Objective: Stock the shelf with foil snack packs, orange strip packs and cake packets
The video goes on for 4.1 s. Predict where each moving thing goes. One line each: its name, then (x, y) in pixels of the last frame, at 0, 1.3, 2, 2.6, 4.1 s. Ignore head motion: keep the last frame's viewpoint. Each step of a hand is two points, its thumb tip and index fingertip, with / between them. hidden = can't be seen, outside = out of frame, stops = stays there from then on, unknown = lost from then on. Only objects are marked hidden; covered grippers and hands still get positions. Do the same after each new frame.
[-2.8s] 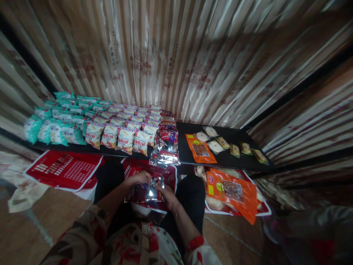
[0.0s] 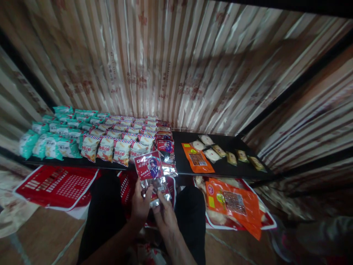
red and silver foil snack pack: (152, 177) (170, 157) (171, 138) (169, 131) (164, 126)
right hand: (155, 203)/(156, 192) (178, 164)/(175, 163) (177, 142)/(176, 140) (174, 134)/(175, 131) (169, 127)/(168, 126)

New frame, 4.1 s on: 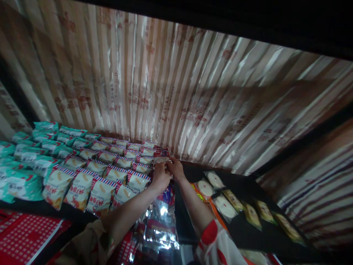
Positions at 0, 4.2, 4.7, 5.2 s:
left hand: (165, 171)/(168, 164) (165, 168)/(164, 157) (165, 167)/(165, 157) (168, 171)/(170, 165)
right hand: (168, 161)/(167, 158) (158, 154)/(156, 153) (159, 151)/(157, 150) (165, 155)/(162, 157)

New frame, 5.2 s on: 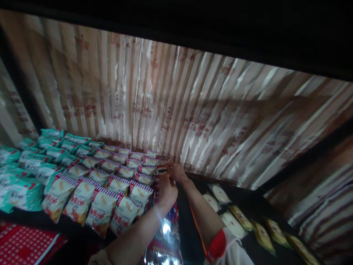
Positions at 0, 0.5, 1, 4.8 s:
red and silver foil snack pack: (163, 168) (164, 173) stops
left hand: (171, 183)/(173, 176) (172, 200)/(176, 192) outside outside
right hand: (167, 166)/(165, 167) (171, 176)/(167, 175) (150, 254)/(140, 245) outside

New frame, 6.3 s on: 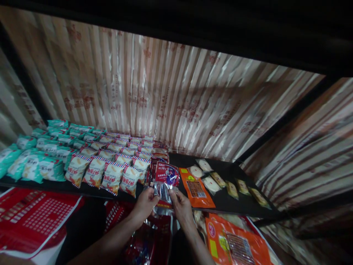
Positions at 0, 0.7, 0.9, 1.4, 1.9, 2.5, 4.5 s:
red and silver foil snack pack: (164, 183) (165, 155) (162, 153) (160, 154) (160, 151) (159, 149) (159, 156)
left hand: (160, 196)/(159, 197) (165, 168)/(165, 160) (165, 169)/(165, 162) (164, 169)/(164, 163) (162, 166)/(164, 156) (162, 162)/(163, 152) outside/(145, 263)
right hand: (170, 190)/(166, 191) (169, 157)/(172, 151) (167, 154)/(166, 153) (166, 154)/(165, 154) (164, 155)/(164, 154) (163, 152)/(160, 149) (142, 255)/(138, 253)

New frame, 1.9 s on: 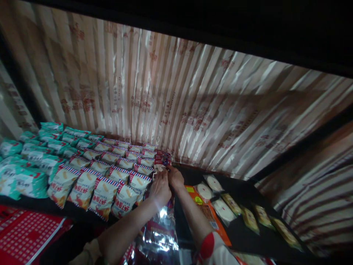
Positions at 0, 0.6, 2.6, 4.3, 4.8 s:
left hand: (164, 186)/(167, 172) (164, 180)/(165, 167) outside unknown
right hand: (167, 170)/(166, 169) (166, 166)/(162, 162) outside unknown

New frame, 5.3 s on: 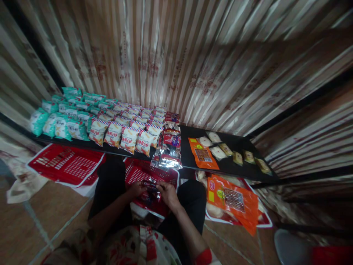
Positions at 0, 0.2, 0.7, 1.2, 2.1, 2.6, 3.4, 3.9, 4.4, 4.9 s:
red and silver foil snack pack: (151, 192) (152, 192) (157, 188) (160, 183) (172, 171) (176, 163) (180, 147) (179, 133) (176, 130) (173, 131)
right hand: (158, 186)/(154, 188) (158, 183)/(156, 187) (164, 177)/(163, 178) (169, 182)/(169, 183) (179, 171)/(183, 160) (184, 159)/(186, 150) (186, 142)/(191, 135) (184, 130)/(188, 124) unknown

